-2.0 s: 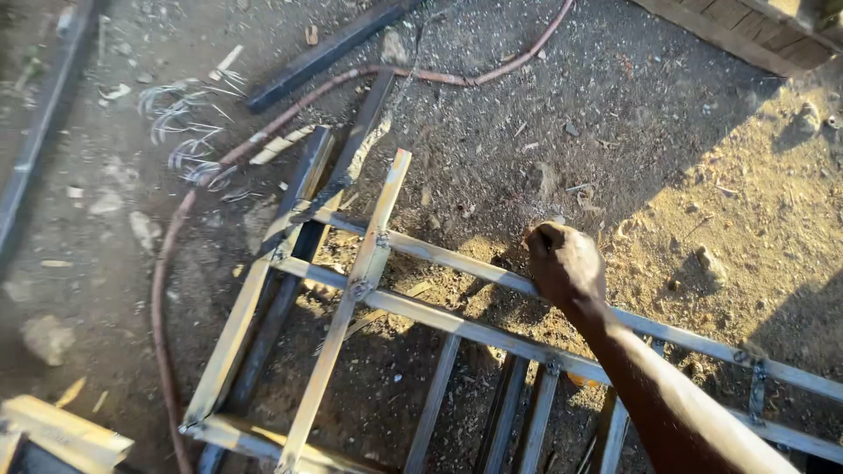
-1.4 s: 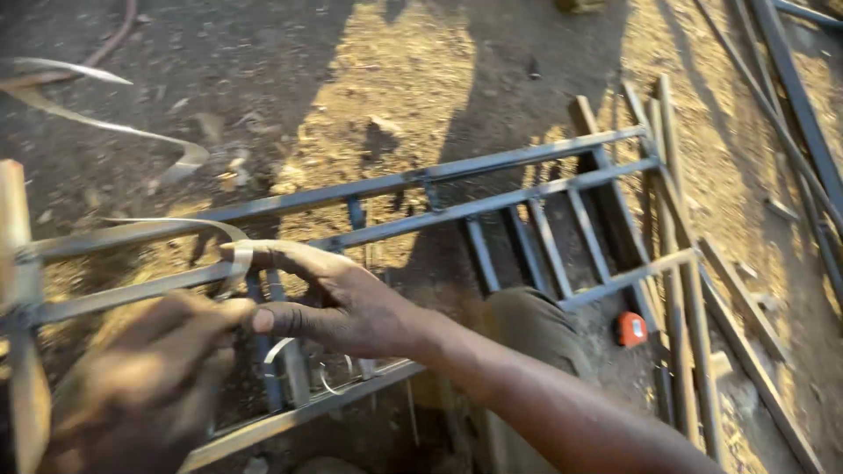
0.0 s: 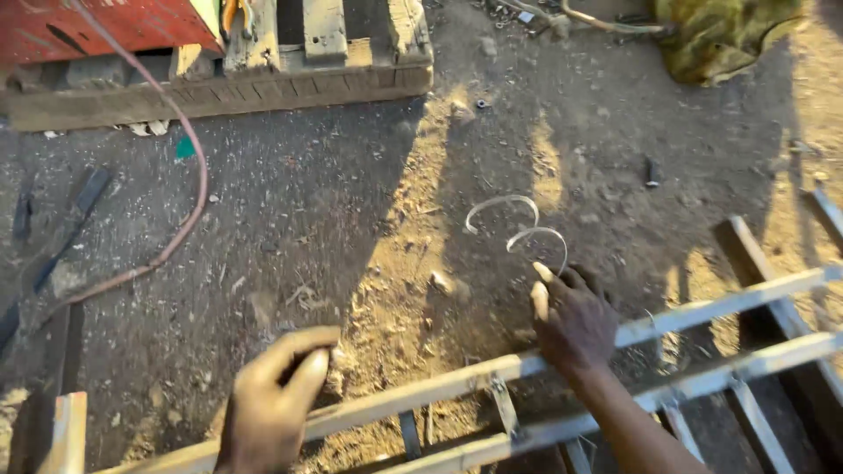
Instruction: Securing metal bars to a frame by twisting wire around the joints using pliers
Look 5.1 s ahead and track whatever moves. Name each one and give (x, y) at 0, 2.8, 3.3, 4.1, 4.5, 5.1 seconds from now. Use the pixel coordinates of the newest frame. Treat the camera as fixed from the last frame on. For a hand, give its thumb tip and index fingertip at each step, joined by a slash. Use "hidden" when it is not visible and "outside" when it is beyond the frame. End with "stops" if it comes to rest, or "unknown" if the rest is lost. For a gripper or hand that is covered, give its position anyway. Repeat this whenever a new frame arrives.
coiled thin metal wire: (533, 230) hidden outside outside outside outside
orange-handled pliers: (234, 13) hidden outside outside hidden hidden

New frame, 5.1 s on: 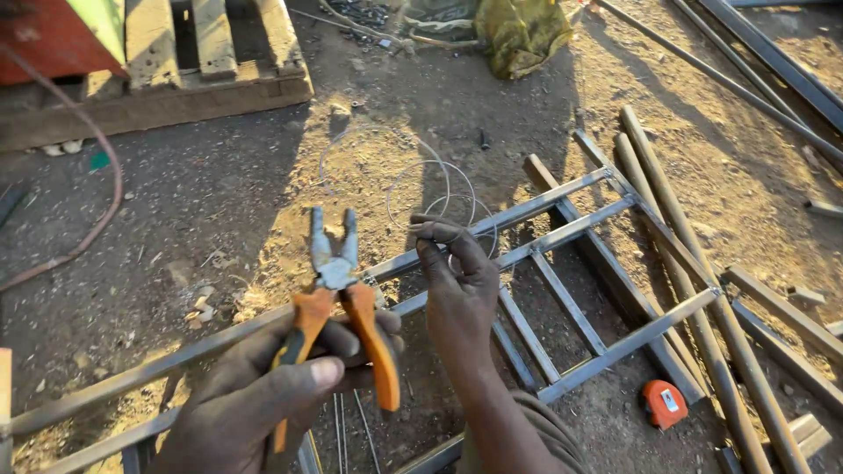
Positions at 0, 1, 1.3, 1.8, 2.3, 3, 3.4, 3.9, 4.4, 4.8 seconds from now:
coiled thin metal wire: (448, 184) (449, 206) (435, 205) (430, 242) (398, 283) (398, 275) (464, 247) (470, 253) (492, 263) (490, 262)
orange-handled pliers: (336, 292) (315, 312) (312, 314) (281, 307) (271, 304) (280, 303) (358, 327) (339, 336) (357, 358) (358, 360)
left hand: (323, 367)/(353, 351) (293, 382)/(354, 379) (294, 352)/(319, 376) (269, 339)/(313, 332) (257, 326)/(299, 315) (276, 322)/(312, 313) (371, 356)/(383, 366) (340, 364)/(356, 352) (349, 394)/(376, 390) (349, 398)/(384, 401)
right hand: (421, 241)/(411, 231) (438, 237)/(432, 248) (424, 243)/(430, 208) (441, 292)/(476, 271) (412, 310)/(423, 300) (333, 308)/(373, 259) (415, 263)/(410, 229) (415, 282)/(425, 254) (420, 334)/(440, 285) (429, 333)/(441, 281)

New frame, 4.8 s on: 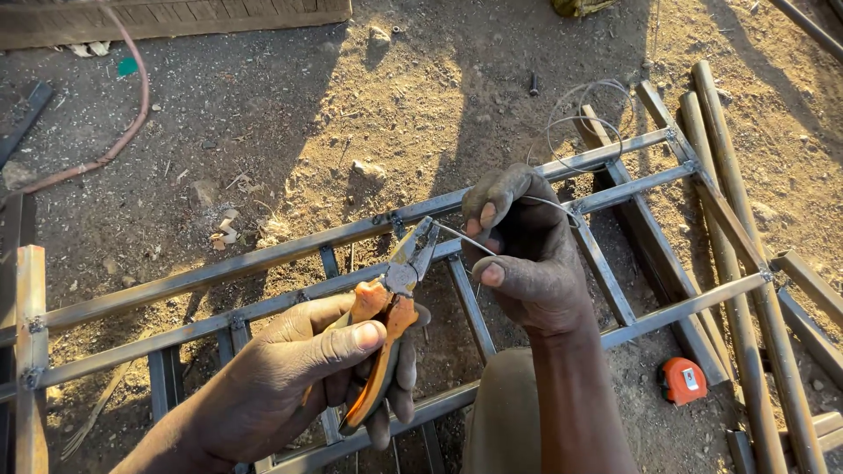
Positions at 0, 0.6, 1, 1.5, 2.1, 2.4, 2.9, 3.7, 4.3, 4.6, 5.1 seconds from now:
coiled thin metal wire: (556, 205) (553, 206) (558, 208) (525, 212) (504, 211) (500, 208) (506, 207) (502, 222) (508, 248) (484, 242) (480, 239)
orange-handled pliers: (391, 296) (396, 304) (369, 287) (332, 251) (351, 259) (343, 260) (373, 283) (351, 265) (340, 249) (328, 258) (331, 257)
left hand: (381, 333)/(414, 341) (381, 350)/(417, 346) (379, 329)/(389, 315) (328, 285)/(333, 265) (364, 297)/(375, 271) (355, 299)/(372, 286) (380, 330)/(381, 320) (361, 298)/(345, 303) (315, 284)/(330, 243) (337, 290)/(344, 245) (345, 286)/(351, 252)
right hand: (479, 275)/(496, 221) (491, 281)/(498, 227) (473, 282)/(488, 225) (423, 246)/(453, 218) (420, 237)/(435, 214) (425, 239)/(437, 212) (424, 242)/(441, 208) (406, 238)/(435, 224) (388, 233)/(411, 239) (382, 240)/(407, 216) (394, 234)/(407, 219)

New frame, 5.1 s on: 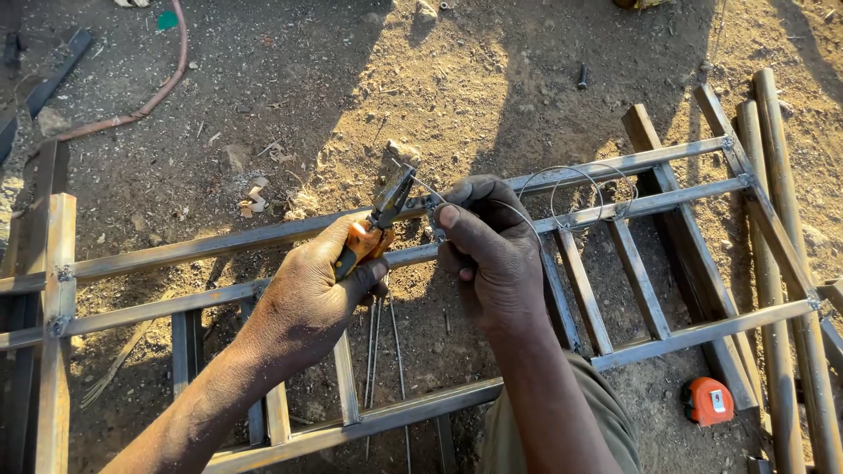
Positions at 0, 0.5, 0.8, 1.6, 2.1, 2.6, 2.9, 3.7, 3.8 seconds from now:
coiled thin metal wire: (533, 230) (521, 255) (509, 241) (550, 221) (564, 224) (561, 225) (547, 230) (513, 214) (520, 211)
orange-handled pliers: (370, 233) (359, 217) (338, 205) (349, 240) (348, 245) (355, 250) (351, 228) (350, 247) (361, 251)
left hand: (383, 265)/(391, 230) (339, 240)/(352, 210) (327, 236)/(345, 200) (352, 278)/(371, 234) (343, 281)/(365, 244) (354, 286)/(372, 250) (326, 257)/(360, 205) (354, 263)/(373, 229) (366, 271)/(386, 236)
right hand: (444, 216)/(459, 201) (423, 220)/(438, 210) (408, 226)/(429, 201) (412, 270)/(436, 204) (421, 263)/(438, 198) (429, 260)/(439, 204) (427, 249)/(449, 214) (406, 250)/(439, 210) (413, 250)/(443, 211)

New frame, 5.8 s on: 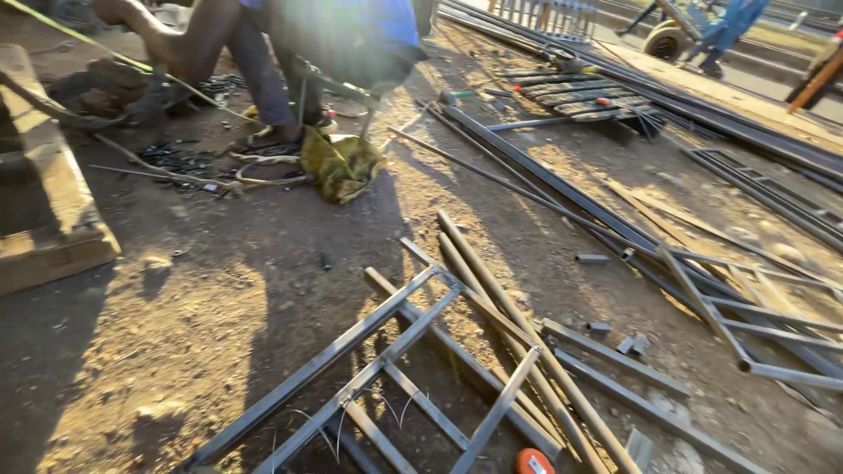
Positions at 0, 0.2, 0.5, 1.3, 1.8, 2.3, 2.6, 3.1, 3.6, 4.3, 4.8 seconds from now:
coiled thin metal wire: hidden hidden hidden (393, 359) (343, 395) (360, 419) (360, 420) (345, 431) (341, 451) (349, 446) (351, 444)

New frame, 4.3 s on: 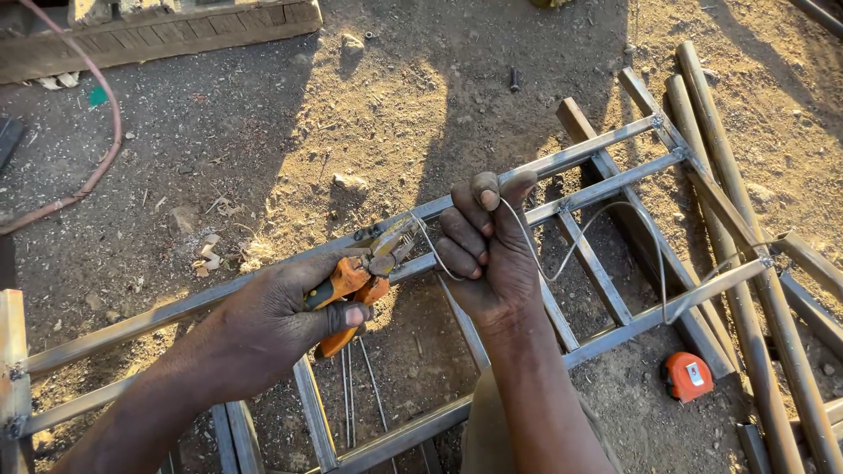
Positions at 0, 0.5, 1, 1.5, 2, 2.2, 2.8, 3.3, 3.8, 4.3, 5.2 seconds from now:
coiled thin metal wire: (548, 279) (551, 277) (538, 252) (528, 251) (537, 259) (543, 260) (542, 259) (536, 260) (534, 271) (529, 283) (532, 264)
orange-handled pliers: (361, 276) (360, 278) (359, 269) (341, 257) (355, 263) (357, 262) (351, 263) (339, 258) (362, 279) (348, 270) (367, 277)
left hand: (364, 308)/(382, 294) (363, 319)/(382, 288) (362, 297)/(374, 243) (319, 273)/(331, 246) (348, 286)/(355, 255) (363, 292)/(370, 268) (348, 290)/(351, 269) (341, 283)/(338, 257) (365, 310)/(360, 286) (353, 301)/(348, 275) (367, 307)/(361, 288)
right hand: (524, 181)/(489, 207) (519, 180)/(485, 210) (480, 178)/(466, 190) (463, 188)/(453, 205) (478, 193)/(466, 207) (486, 188)/(473, 206) (490, 189)/(476, 207) (485, 193)/(465, 211) (499, 182)/(483, 201) (494, 183)/(467, 196) (492, 190)/(470, 211)

